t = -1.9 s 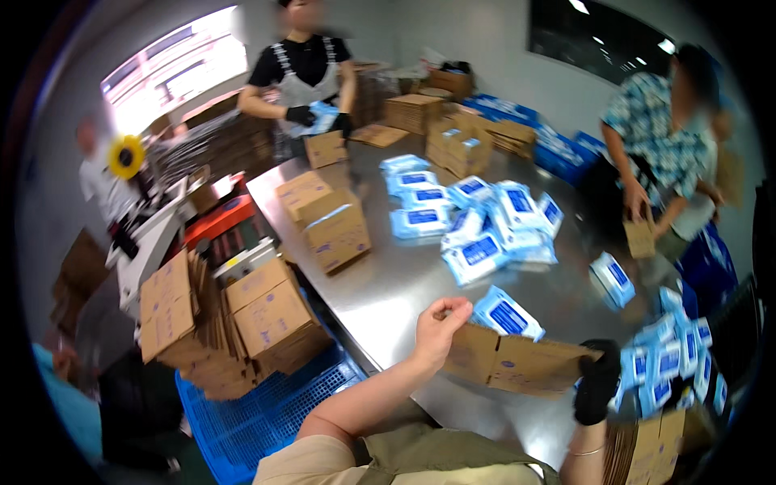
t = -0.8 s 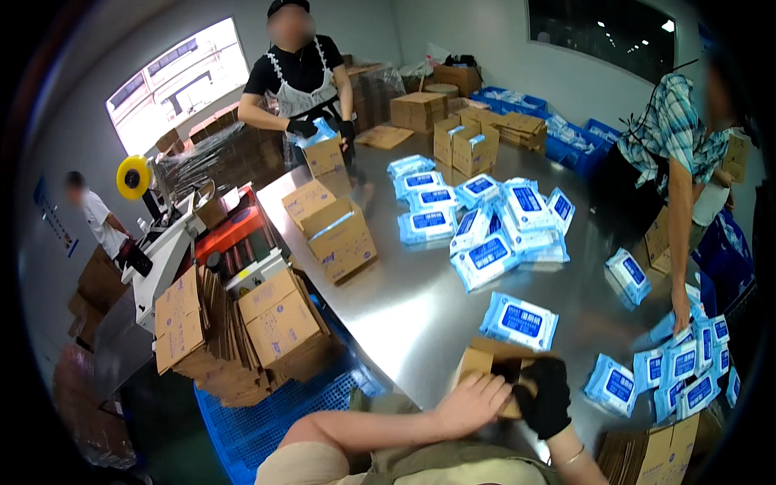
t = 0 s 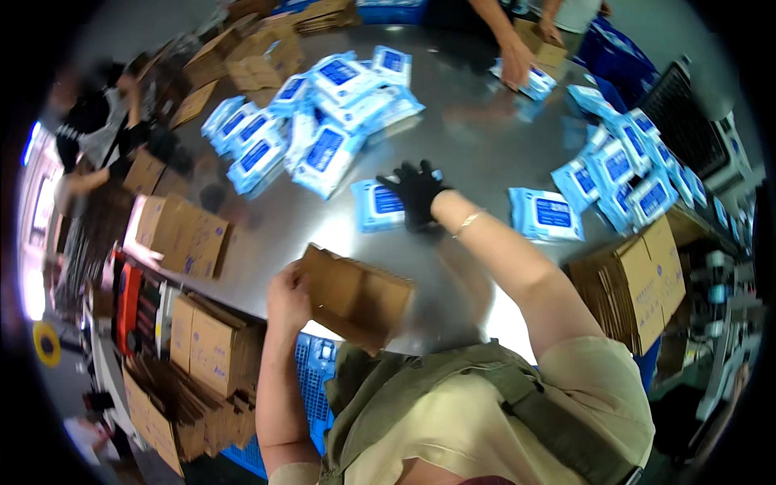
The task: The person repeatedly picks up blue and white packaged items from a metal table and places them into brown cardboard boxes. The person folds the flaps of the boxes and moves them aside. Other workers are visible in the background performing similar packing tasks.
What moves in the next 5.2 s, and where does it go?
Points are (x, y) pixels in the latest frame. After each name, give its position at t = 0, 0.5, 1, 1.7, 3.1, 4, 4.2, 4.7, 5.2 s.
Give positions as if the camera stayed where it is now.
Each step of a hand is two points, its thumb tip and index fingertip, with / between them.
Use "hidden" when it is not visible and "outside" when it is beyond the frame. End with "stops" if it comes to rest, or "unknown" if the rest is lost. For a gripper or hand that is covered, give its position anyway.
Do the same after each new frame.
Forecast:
brown cardboard box: (354, 298) (367, 291) (374, 273) (394, 290) (206, 250) stops
brown cardboard box: hidden hidden hidden hidden (676, 289) (402, 237) (418, 233) (394, 241) (372, 282)
blue and white wipe packs: (388, 204) (522, 208) (496, 203) (369, 281) hidden (170, 257) stops
left hand: (303, 277)/(305, 265) (321, 273)/(322, 258) (327, 256)/(329, 249) (344, 256)/(340, 238) (311, 227)/(297, 206) (394, 222)/(351, 185) (393, 226)/(348, 192) (352, 264)/(362, 260) (322, 264)/(330, 250)
right hand: (403, 216)/(377, 173) (546, 223)/(544, 188) (505, 207)/(491, 180) (408, 278)/(372, 221) (650, 264)/(652, 256) (442, 230)/(440, 196) (446, 217)/(450, 211) (411, 236)/(421, 193) (523, 191)/(512, 153)

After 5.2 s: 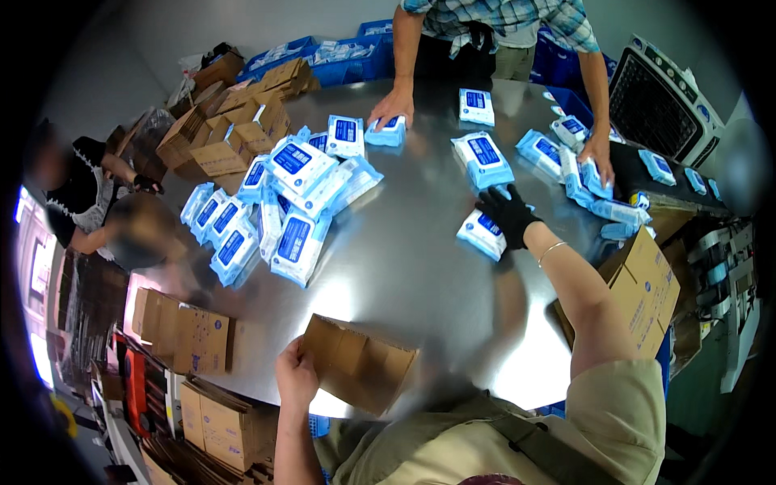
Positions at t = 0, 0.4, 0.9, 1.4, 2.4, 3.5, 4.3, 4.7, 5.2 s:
brown cardboard box: (358, 364) (358, 368) (361, 366) (364, 370) (375, 369) (272, 364) (219, 350) stops
brown cardboard box: hidden hidden hidden hidden (656, 317) hidden (652, 302) (647, 301) (656, 286)
blue and white wipe packs: (487, 228) (484, 156) (492, 157) (285, 181) (328, 346) (259, 362) hidden hidden hidden
left hand: (308, 354)/(313, 339) (305, 358)/(310, 346) (308, 357)/(312, 343) (316, 366)/(318, 350) (323, 338)/(319, 327) (292, 375)/(285, 378) (314, 336)/(303, 317) (418, 306)/(411, 281) (612, 299)/(605, 268)
right hand: (497, 240)/(480, 204) (477, 146)/(491, 118) (492, 158)/(499, 129) (286, 186)/(285, 141) (354, 349)/(335, 261) (583, 291)/(584, 221) (600, 324)/(602, 297) (657, 311)/(670, 292) (653, 334)/(675, 318)

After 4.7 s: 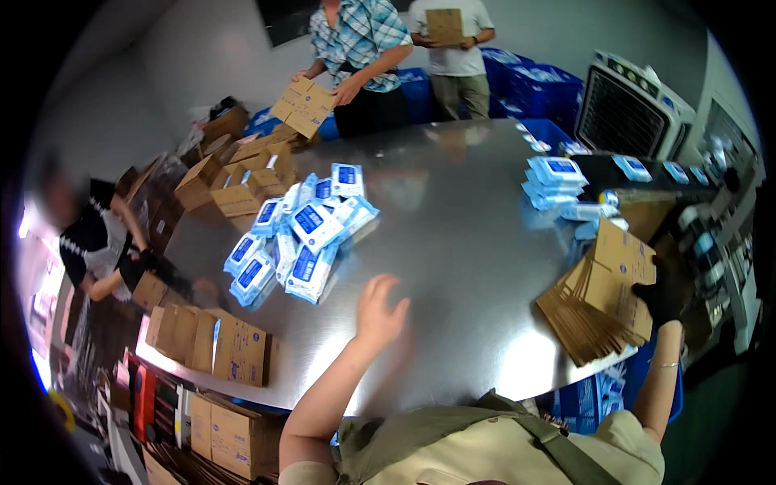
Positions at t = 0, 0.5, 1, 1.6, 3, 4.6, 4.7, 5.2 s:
brown cardboard box: (621, 276) (620, 257) (403, 295) (355, 317) (346, 341) (365, 342) (369, 315) (244, 350)
blue and white wipe packs: hidden hidden hidden hidden (492, 174) (333, 329) (301, 332) (231, 334)
left hand: (407, 304)/(398, 283) (582, 279)/(571, 256) (332, 317)/(329, 298) (351, 325)/(323, 279) (305, 325)/(299, 315) (320, 328)/(310, 319) (363, 347)/(351, 331) (253, 359)/(240, 352)
right hand: (635, 284)/(645, 264) (633, 304)/(656, 286) (444, 255)/(446, 241) (386, 254)/(382, 235) (453, 203)/(444, 173) (351, 335)/(337, 309) (355, 342)/(334, 329) (601, 307)/(603, 269)

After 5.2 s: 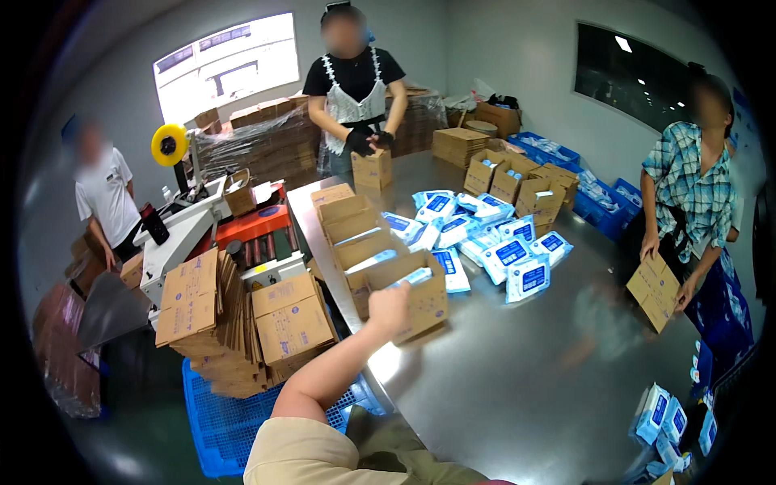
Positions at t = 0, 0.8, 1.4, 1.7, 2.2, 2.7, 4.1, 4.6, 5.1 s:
brown cardboard box: (403, 297) (394, 279) stops
brown cardboard box: hidden outside (643, 408) (529, 397) (525, 399) (523, 387) (488, 402) (492, 392) (503, 396)
blue and white wipe packs: (412, 279) (400, 271) (391, 265) stops
blue and white wipe packs: hidden hidden hidden hidden hidden hidden (551, 439) (570, 393) (589, 350)
left hand: (402, 310)/(400, 295) (598, 456)/(622, 424) (615, 381)/(618, 370) (509, 350)/(505, 338) (524, 386)/(512, 333) (488, 397)/(495, 396) (468, 363)/(470, 356) (464, 359)/(464, 357) (474, 372)/(471, 367)

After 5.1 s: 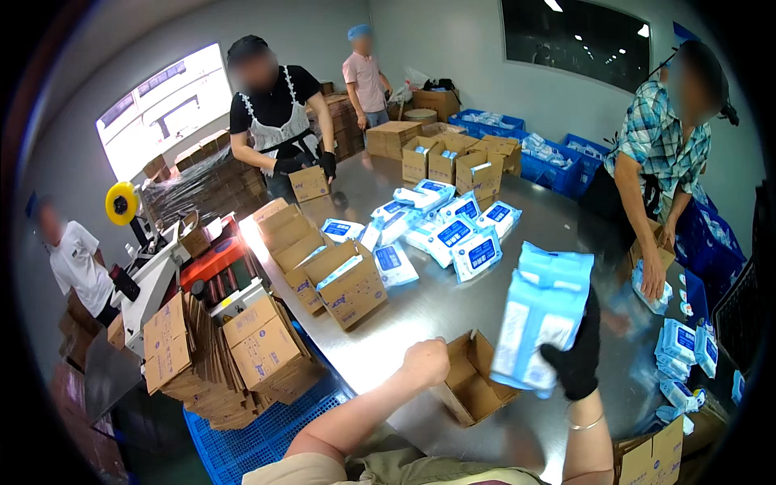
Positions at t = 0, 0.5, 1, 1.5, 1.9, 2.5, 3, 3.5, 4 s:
brown cardboard box: (475, 377) (471, 391) (367, 315) (344, 280) stops
brown cardboard box: hidden hidden hidden (658, 457) (654, 467) (600, 368) (493, 367) (502, 366) (464, 360)
blue and white wipe packs: (542, 318) (470, 379) (361, 306) (334, 268) stops
left hand: (437, 358)/(435, 355) (447, 356)/(444, 337) (384, 330)/(378, 325) (354, 280)/(351, 262) (403, 319)/(400, 295) (500, 337)/(488, 311) (476, 365)/(461, 314) (494, 409)/(500, 370) (414, 329)/(417, 317)
right hand: (537, 351)/(580, 293) (470, 392)/(473, 349) (616, 439)/(652, 398) (613, 475)/(640, 437) (639, 460)/(649, 448) (641, 397)/(652, 377) (538, 348)/(539, 339) (508, 367)/(519, 352) (468, 358)/(479, 344)

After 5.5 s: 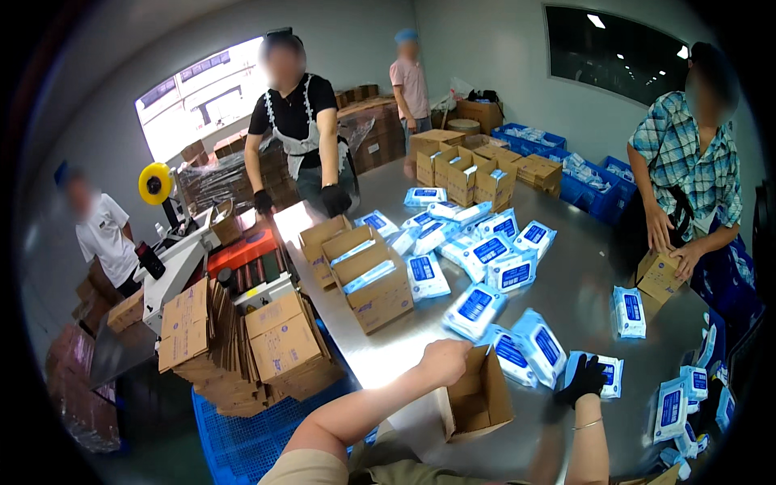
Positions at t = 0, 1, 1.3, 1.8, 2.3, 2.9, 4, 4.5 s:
brown cardboard box: (477, 393) (437, 392) (442, 391) (455, 401) (396, 340) (368, 279) stops
brown cardboard box: outside outside outside outside outside hidden (496, 410) (471, 406)
blue and white wipe packs: (594, 375) (496, 322) (511, 306) (458, 383) (394, 329) (359, 263) (359, 263) hidden
left hand: (463, 359)/(461, 356) (414, 359)/(411, 357) (419, 361)/(420, 357) (431, 376)/(429, 369) (396, 360)/(391, 349) (435, 300)/(428, 270) (485, 447)/(499, 415) (426, 382)/(422, 369)
right hand: (559, 398)/(587, 357) (499, 345)/(507, 308) (508, 320)/(518, 279) (466, 402)/(482, 358) (611, 440)/(635, 399) unknown

